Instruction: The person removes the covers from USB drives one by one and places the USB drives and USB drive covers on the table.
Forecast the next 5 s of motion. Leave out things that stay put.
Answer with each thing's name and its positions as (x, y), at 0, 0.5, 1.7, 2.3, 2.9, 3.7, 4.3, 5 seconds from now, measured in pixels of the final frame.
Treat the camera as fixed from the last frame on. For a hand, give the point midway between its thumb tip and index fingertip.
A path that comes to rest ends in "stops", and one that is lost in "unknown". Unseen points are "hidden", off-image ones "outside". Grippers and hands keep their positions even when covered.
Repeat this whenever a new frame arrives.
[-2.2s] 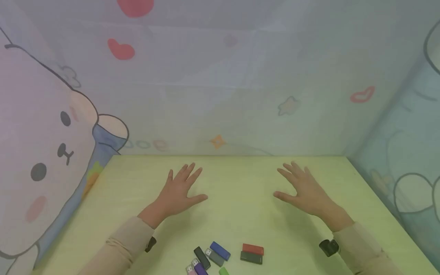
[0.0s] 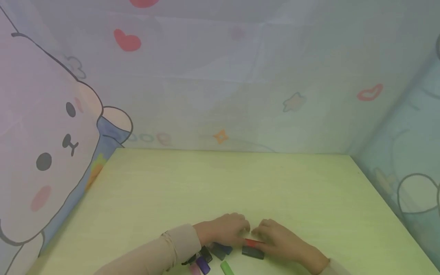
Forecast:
red USB drive: (254, 244) (255, 243) (253, 239) (253, 239) (248, 230) (245, 212) (239, 212) (239, 213)
red USB drive cover: (247, 242) (247, 242) (246, 239) (246, 238) (242, 229) (237, 210) (230, 210) (230, 212)
left hand: (245, 232) (245, 235) (242, 235) (240, 235) (238, 225) (235, 207) (232, 208) (232, 211)
right hand: (249, 234) (248, 235) (248, 233) (245, 233) (243, 225) (236, 211) (230, 212) (230, 214)

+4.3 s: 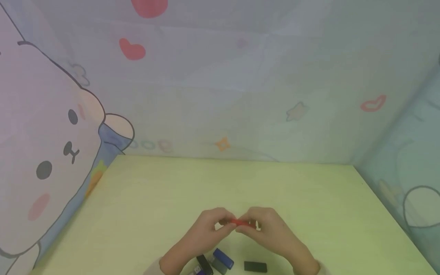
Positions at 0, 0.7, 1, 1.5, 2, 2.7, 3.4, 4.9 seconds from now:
red USB drive: (244, 224) (244, 226) (244, 226) (245, 225) (244, 224) (244, 224) (248, 215) (231, 162)
red USB drive cover: (234, 222) (234, 224) (233, 224) (233, 223) (233, 223) (234, 223) (229, 215) (212, 167)
left hand: (236, 219) (236, 222) (235, 222) (236, 220) (236, 221) (235, 220) (229, 212) (213, 167)
right hand: (234, 222) (233, 225) (233, 225) (234, 224) (234, 223) (235, 223) (239, 213) (224, 162)

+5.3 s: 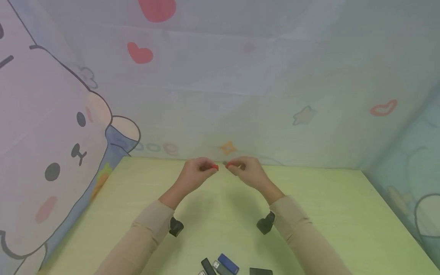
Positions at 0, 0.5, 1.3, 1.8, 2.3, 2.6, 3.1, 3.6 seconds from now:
red USB drive: (232, 166) (227, 170) (222, 180) (220, 185) (219, 189) stops
red USB drive cover: (215, 167) (215, 170) (211, 178) (212, 184) (211, 189) stops
left hand: (216, 167) (216, 169) (210, 176) (211, 181) (210, 186) stops
right hand: (225, 165) (224, 169) (221, 179) (220, 182) (218, 187) stops

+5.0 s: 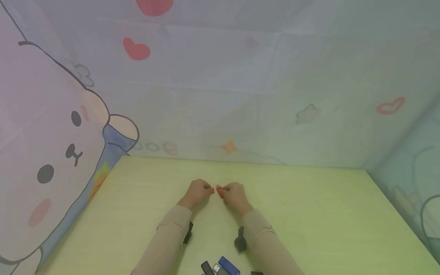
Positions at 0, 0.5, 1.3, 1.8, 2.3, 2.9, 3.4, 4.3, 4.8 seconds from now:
left hand: (212, 188) (211, 180) (221, 188) (224, 212) (225, 233) (225, 245) (225, 250) (223, 254) (220, 255)
right hand: (219, 190) (222, 178) (228, 178) (227, 212) (228, 237) (227, 255) (229, 258) (225, 261) (225, 262)

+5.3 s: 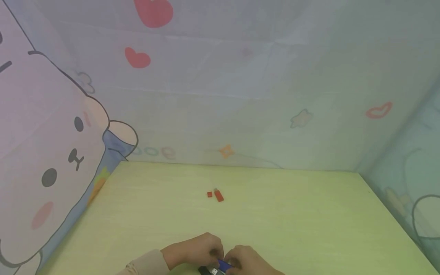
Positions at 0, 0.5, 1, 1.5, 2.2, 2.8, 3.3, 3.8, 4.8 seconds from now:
blue USB drive: (228, 267) (228, 263) (231, 252) (235, 255) (238, 265) (239, 270) (238, 266) (241, 256) (251, 214)
blue USB drive cover: (221, 264) (223, 260) (225, 249) (228, 251) (229, 263) (230, 268) (229, 264) (228, 254) (226, 214)
left hand: (218, 256) (219, 252) (223, 243) (227, 246) (232, 259) (231, 262) (231, 259) (229, 250) (225, 213)
right hand: (225, 260) (225, 256) (228, 245) (228, 249) (229, 259) (228, 263) (230, 258) (232, 252) (245, 212)

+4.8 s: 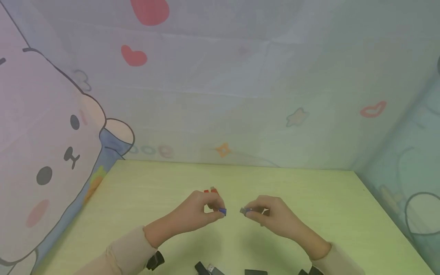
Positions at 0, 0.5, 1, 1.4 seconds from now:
blue USB drive: (248, 211) (251, 192) (252, 181) (251, 174)
blue USB drive cover: (223, 211) (225, 192) (226, 176) (228, 168)
left hand: (222, 210) (225, 191) (226, 176) (228, 169)
right hand: (242, 209) (246, 189) (246, 178) (246, 169)

